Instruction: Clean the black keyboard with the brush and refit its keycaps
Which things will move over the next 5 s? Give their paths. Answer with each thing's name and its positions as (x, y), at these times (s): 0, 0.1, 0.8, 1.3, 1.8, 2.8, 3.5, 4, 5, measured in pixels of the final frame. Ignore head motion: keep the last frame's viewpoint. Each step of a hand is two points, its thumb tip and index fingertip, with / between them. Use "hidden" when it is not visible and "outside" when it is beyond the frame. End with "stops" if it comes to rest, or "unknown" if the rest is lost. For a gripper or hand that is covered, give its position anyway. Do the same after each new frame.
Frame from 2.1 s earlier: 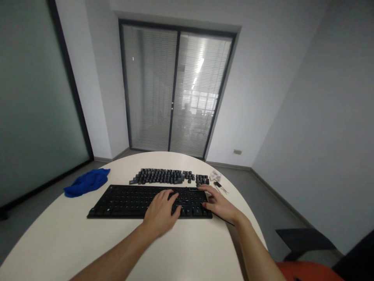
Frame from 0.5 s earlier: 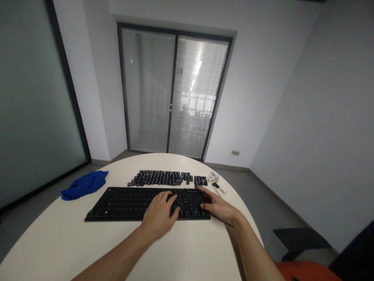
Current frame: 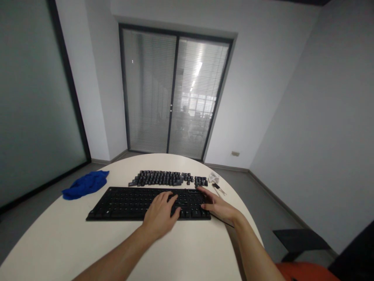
black keycap: hidden hidden hidden hidden (202, 187) (203, 188) (205, 190) (201, 191) (198, 201)
right hand: (203, 207)/(197, 189) (203, 207)/(197, 188) (204, 209)/(197, 189) (203, 204)/(199, 186) (204, 189)/(201, 181) (205, 192)/(201, 187) (206, 191)/(203, 187) (203, 194)/(199, 183) (199, 203)/(194, 199)

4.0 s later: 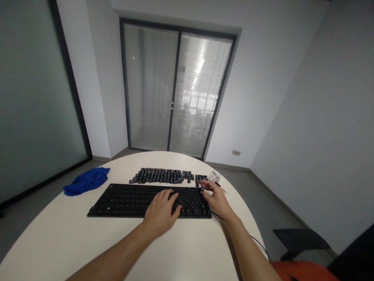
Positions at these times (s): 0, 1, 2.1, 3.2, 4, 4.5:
black keycap: (202, 189) (199, 199) (198, 204) (197, 201) (196, 204) (196, 204)
right hand: (204, 192)/(200, 181) (199, 201)/(195, 197) (199, 206)/(199, 205) (198, 201)/(195, 197) (197, 201)/(198, 184) (196, 201)/(199, 184)

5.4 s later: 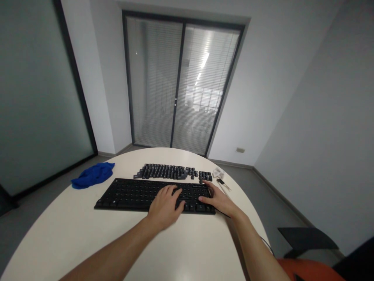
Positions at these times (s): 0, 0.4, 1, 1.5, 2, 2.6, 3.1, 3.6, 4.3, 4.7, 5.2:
black keycap: (201, 181) (201, 181) (201, 181) (201, 181) (201, 181) (200, 182) (200, 182) (202, 186) (196, 194) (196, 194) (196, 198)
right hand: (201, 198)/(202, 181) (201, 198)/(202, 181) (200, 198)/(201, 181) (200, 199)/(201, 182) (201, 199)/(203, 181) (197, 186)/(198, 182) (199, 183)/(199, 181) (202, 187)/(202, 182) (196, 195)/(194, 193) (198, 194)/(196, 195) (197, 200)/(199, 201)

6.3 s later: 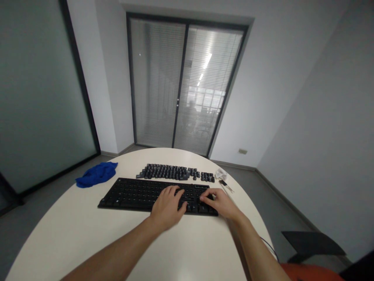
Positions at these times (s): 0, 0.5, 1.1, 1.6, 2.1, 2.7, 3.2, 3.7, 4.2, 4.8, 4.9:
right hand: (201, 198)/(201, 201) (200, 199)/(200, 201) (200, 201)/(200, 202) (199, 203)/(201, 203) (200, 200)/(200, 202) (200, 200)/(198, 197) (200, 199)/(198, 195) (201, 199)/(198, 192) (202, 198)/(201, 182) stops

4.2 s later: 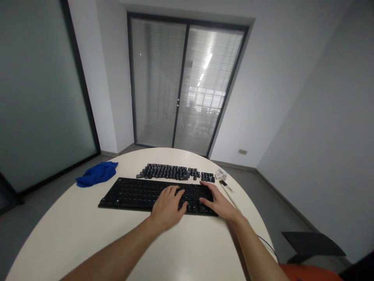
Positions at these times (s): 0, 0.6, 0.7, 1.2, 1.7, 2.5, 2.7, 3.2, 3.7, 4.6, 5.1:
right hand: (202, 198)/(201, 182) (202, 198)/(201, 183) (202, 198)/(201, 183) (201, 198)/(199, 184) (200, 202)/(201, 201) (200, 198)/(202, 201) (200, 199)/(202, 202) (200, 201)/(201, 202) (200, 202)/(201, 202) (200, 201)/(198, 187) (200, 201)/(200, 184)

